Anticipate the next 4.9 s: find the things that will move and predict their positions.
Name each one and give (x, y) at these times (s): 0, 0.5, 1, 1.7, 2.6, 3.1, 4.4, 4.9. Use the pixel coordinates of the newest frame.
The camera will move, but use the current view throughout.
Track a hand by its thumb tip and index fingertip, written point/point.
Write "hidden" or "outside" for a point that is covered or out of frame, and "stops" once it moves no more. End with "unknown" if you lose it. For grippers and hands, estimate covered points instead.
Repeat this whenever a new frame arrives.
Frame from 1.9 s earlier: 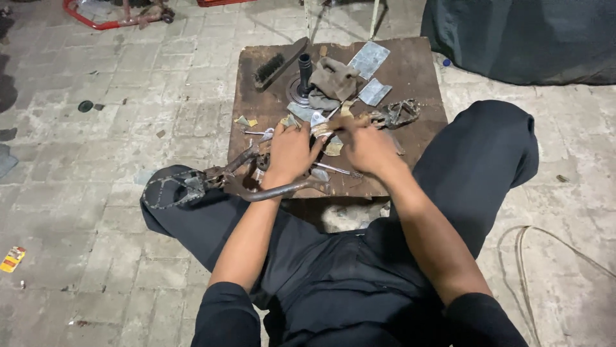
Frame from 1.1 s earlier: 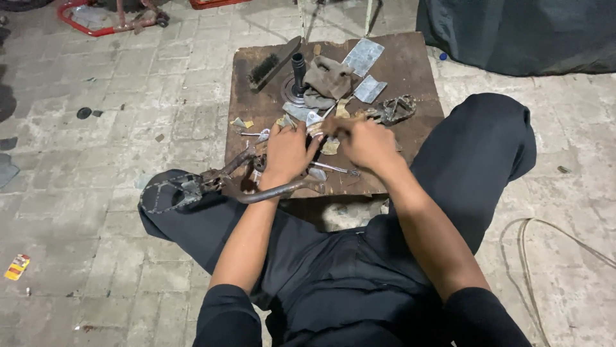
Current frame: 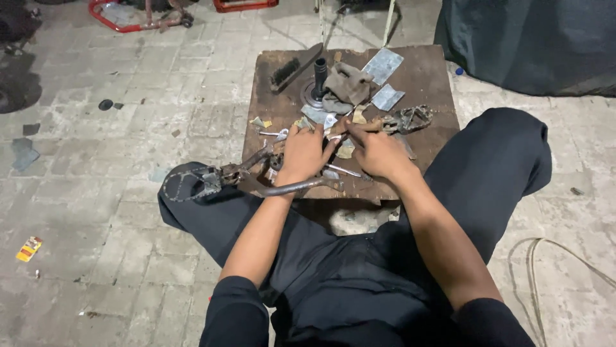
right hand: (357, 153)/(349, 131) (362, 146)/(357, 133) (359, 149)/(354, 130) (356, 148)/(353, 135) (363, 143)/(362, 127) (367, 137)/(367, 123) (372, 121)/(373, 117) (362, 133)/(358, 127)

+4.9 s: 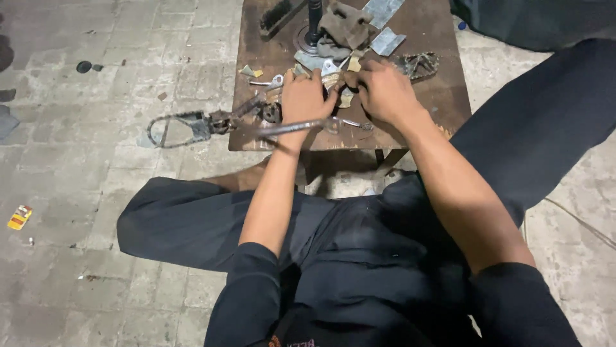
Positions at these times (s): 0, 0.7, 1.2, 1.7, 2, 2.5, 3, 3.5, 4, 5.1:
right hand: (364, 87)/(359, 80) (359, 75)/(360, 69) (349, 86)/(352, 80) (356, 85)/(354, 82) (362, 87)/(360, 82) (364, 87)/(361, 82) (371, 87)/(375, 81) (366, 86)/(365, 81) (357, 93)/(362, 74) (357, 86)/(361, 72)

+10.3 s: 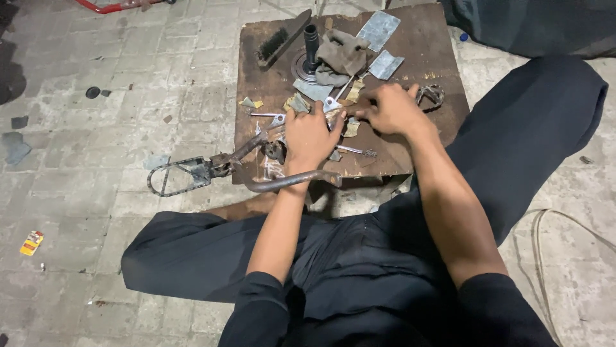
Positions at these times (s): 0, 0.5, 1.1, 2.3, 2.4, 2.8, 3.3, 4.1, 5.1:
right hand: (363, 113)/(364, 103) (360, 115)/(363, 107) (357, 115)/(361, 106) (376, 107)/(383, 96) (378, 107)/(386, 97) (385, 107)/(392, 106) (384, 112)/(387, 106) (385, 113)/(387, 108) (387, 114)/(391, 110)

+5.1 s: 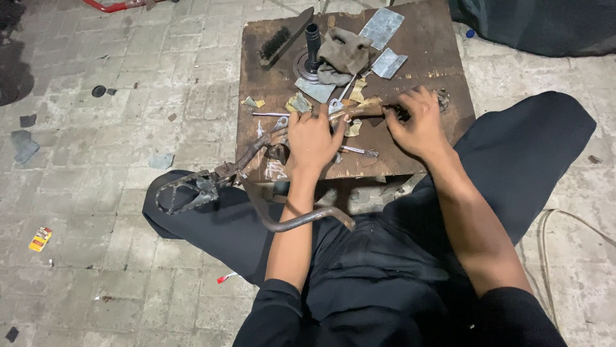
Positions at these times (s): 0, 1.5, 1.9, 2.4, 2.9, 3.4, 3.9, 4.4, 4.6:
left hand: (346, 117)/(325, 112) (347, 123)/(328, 113) (350, 120)/(326, 114) (346, 117)/(322, 125) (344, 119)/(323, 124) (349, 120)/(324, 122) (350, 123)/(327, 116) (348, 119)/(322, 107) (347, 120)/(321, 108)

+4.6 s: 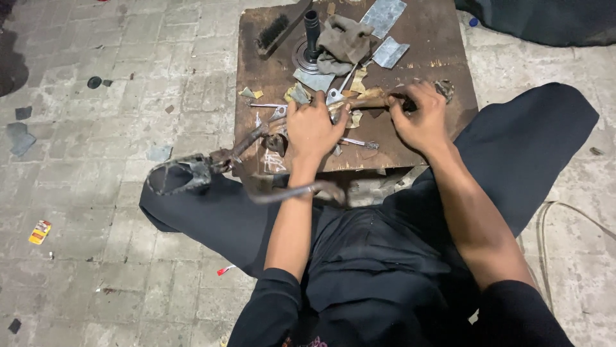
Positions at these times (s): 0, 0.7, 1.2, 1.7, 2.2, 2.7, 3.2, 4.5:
left hand: (346, 109)/(320, 97) (346, 107)/(321, 101) (345, 106)/(322, 103) (346, 108)/(323, 107) (346, 110)/(323, 114) stops
right hand: (390, 95)/(398, 102) (397, 85)/(403, 77) (367, 98)/(371, 93) (357, 100)/(360, 95) (364, 99)/(368, 93) (368, 96)/(376, 87) (361, 110)/(359, 104) (360, 124)/(360, 109)

